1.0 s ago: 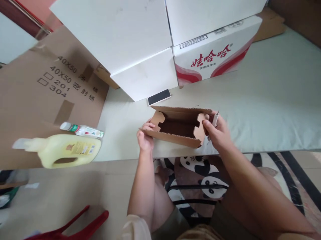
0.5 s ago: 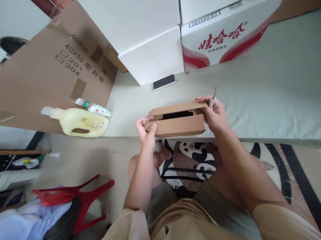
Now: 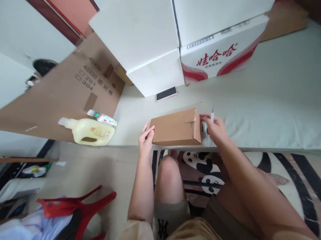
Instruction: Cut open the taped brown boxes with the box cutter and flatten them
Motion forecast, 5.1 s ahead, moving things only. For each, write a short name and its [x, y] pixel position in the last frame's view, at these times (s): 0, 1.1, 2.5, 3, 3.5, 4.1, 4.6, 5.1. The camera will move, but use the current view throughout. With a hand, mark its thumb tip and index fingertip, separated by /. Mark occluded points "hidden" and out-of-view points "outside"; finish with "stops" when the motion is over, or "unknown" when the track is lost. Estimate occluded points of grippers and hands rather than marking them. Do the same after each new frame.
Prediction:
small brown cardboard box: [176, 127] [170, 125] [171, 122] [175, 126] [174, 126] [174, 125] stops
white box cutter: [212, 120] [205, 118] [201, 127] [205, 123] [203, 126] [201, 128] [198, 126] [197, 127]
left hand: [153, 129]/[154, 126] [157, 130]/[164, 126] [159, 130]/[166, 125] [162, 132]/[168, 129] unknown
right hand: [201, 117]/[197, 116] [205, 115]/[199, 120] [206, 132]/[195, 127] [207, 126]/[197, 119] [205, 130]/[195, 123] [205, 133]/[194, 126] [205, 132]/[196, 128] [204, 133]/[194, 130]

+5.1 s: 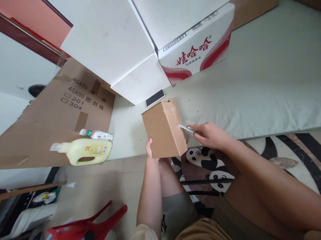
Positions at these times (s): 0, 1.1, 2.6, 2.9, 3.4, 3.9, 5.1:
white box cutter: [188, 129] [187, 130] [186, 127] [188, 130] [193, 133] [208, 112] [203, 111]
left hand: [152, 137]/[160, 130] [150, 137]/[161, 131] [149, 138]/[159, 131] [151, 138]/[160, 131] [152, 137]/[157, 132] [149, 138]/[155, 133] [157, 157]/[156, 141]
right hand: [195, 134]/[186, 132] [193, 135]/[185, 134] [194, 133]/[186, 132] [197, 136]/[189, 134] [202, 138]/[191, 138] [207, 123]/[204, 109] [195, 124]/[189, 124]

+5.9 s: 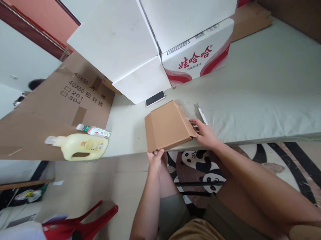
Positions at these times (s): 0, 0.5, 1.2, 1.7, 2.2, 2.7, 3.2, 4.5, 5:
small brown cardboard box: [169, 126] [167, 125] [165, 126] [164, 126] [163, 126] [160, 128] stops
white box cutter: [202, 115] [202, 115] [197, 117] [191, 119] [191, 125] [189, 128] stops
left hand: [163, 149]/[155, 143] [148, 141]/[150, 139] [144, 141]/[146, 139] [143, 142]/[146, 139] [141, 141]/[145, 139] [137, 142]/[142, 139] stops
right hand: [191, 132]/[187, 122] [193, 132]/[189, 130] [202, 120]/[200, 119] [197, 123]/[191, 122] [195, 127]/[190, 129] [194, 130]/[189, 133] [193, 131]/[190, 136] [193, 129]/[189, 133] [194, 129]/[190, 133]

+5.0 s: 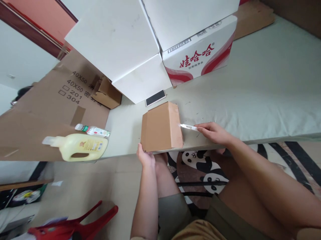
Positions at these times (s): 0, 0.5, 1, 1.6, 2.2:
small brown cardboard box: [161, 127] [162, 127] [161, 129] [154, 126] [164, 124]
white box cutter: [190, 127] [190, 128] [189, 131] [198, 113] [197, 110]
left hand: [140, 143]/[143, 140] [139, 142]/[143, 139] [137, 141]/[142, 138] [133, 143]/[137, 145] [140, 140]/[144, 139]
right hand: [196, 128]/[192, 133] [195, 128]/[192, 133] [195, 133]/[193, 139] [204, 118]/[199, 118] [196, 126]/[192, 124]

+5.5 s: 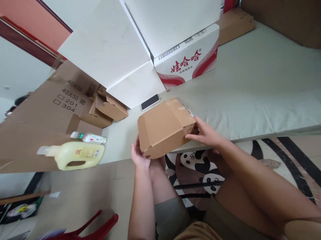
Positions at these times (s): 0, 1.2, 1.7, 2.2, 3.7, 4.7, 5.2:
small brown cardboard box: [166, 128] [172, 129] [175, 130] [175, 129] [166, 125] [175, 140] [177, 148]
left hand: [133, 143]/[146, 138] [150, 150]/[150, 145] [155, 152]/[153, 148] [151, 147]/[153, 145] [144, 143]/[146, 142] [150, 152]/[151, 150] [148, 152]/[147, 152]
right hand: [184, 137]/[186, 125] [188, 138]/[183, 131] [193, 135]/[182, 130] [191, 131]/[181, 127] [189, 126]/[186, 124] [190, 126]/[192, 111] [200, 118]/[195, 111]

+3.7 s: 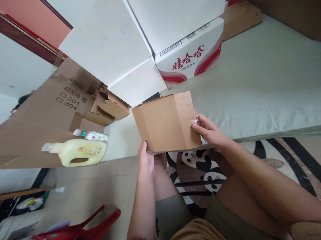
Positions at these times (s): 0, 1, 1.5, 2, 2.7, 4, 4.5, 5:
small brown cardboard box: [167, 123] [176, 139] [178, 146] [174, 133] [151, 120] [295, 58] hidden hidden
white box cutter: [192, 113] [192, 113] [192, 113] [192, 113] [192, 113] [192, 113] [192, 113] [146, 111]
left hand: [146, 141]/[147, 140] [151, 150]/[152, 148] [150, 150]/[148, 149] [152, 150]/[145, 156] [144, 139]/[145, 136] [152, 119]/[156, 121] [140, 122]/[143, 124] [121, 131]/[123, 133]
right hand: [191, 125]/[188, 122] [192, 124]/[194, 109] [202, 116]/[197, 109] [192, 119]/[198, 109] [202, 116]/[186, 120] [278, 98]/[268, 112] [194, 116]/[200, 111] [150, 116]/[152, 115]

